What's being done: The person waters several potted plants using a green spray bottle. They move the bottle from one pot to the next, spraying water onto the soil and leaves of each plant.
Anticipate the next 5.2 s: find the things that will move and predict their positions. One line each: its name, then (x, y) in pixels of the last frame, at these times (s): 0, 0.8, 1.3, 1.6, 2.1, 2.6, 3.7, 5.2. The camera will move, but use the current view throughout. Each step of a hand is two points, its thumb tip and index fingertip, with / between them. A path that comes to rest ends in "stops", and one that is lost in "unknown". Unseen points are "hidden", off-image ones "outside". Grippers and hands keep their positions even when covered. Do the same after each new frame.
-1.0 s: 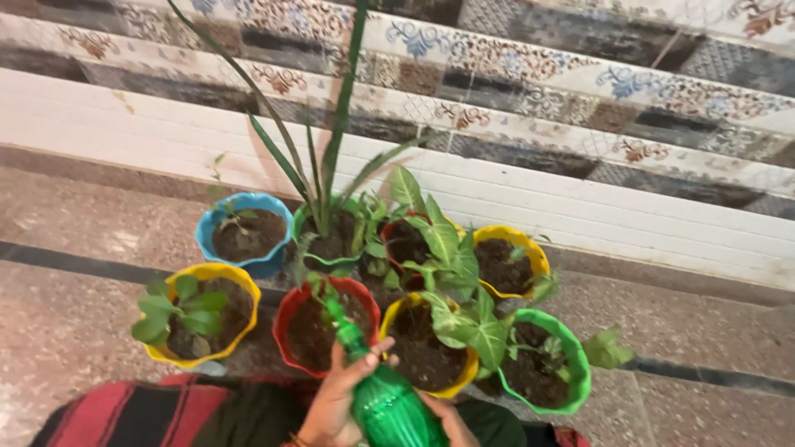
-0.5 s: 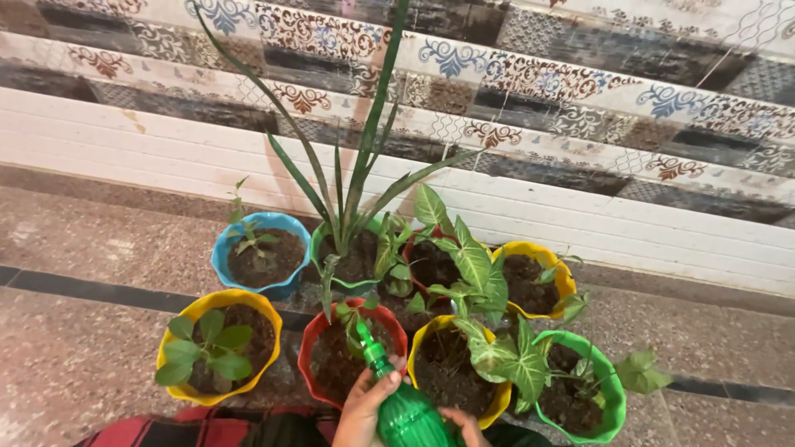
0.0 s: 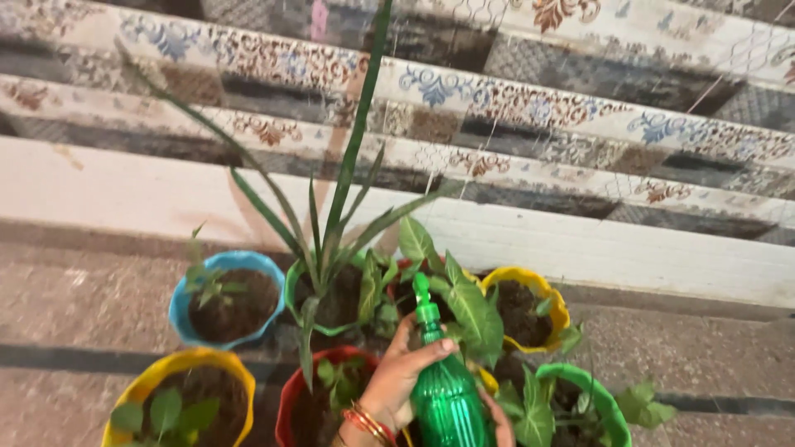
green spray bottle: (443, 385) (429, 429) outside outside outside (624, 443) outside (478, 403)
left hand: (448, 346)/(433, 313) (417, 388)/(416, 366) (397, 425)/(399, 404) (485, 393)/(486, 375) outside/(546, 399) outside outside outside/(445, 398)
right hand: (483, 394)/(463, 378) outside/(453, 423) outside outside/(521, 438) outside/(543, 396) (656, 404)/(609, 366) outside (484, 336)/(462, 330)

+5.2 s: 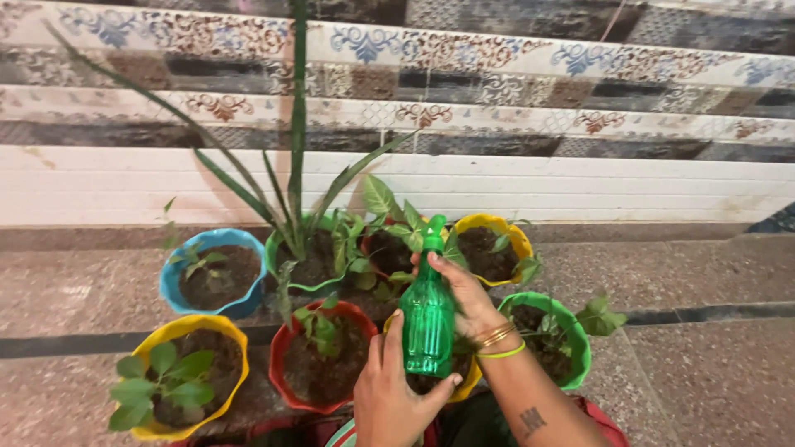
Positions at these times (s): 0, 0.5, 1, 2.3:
green spray bottle: (429, 310) (422, 365) (435, 400) (523, 409)
left hand: (456, 381)/(397, 307) (453, 417)/(443, 372) outside/(428, 427) outside/(513, 396)
right hand: (432, 256)/(415, 256) (387, 307)/(350, 326) (435, 343)/(406, 344) (546, 363)/(534, 343)

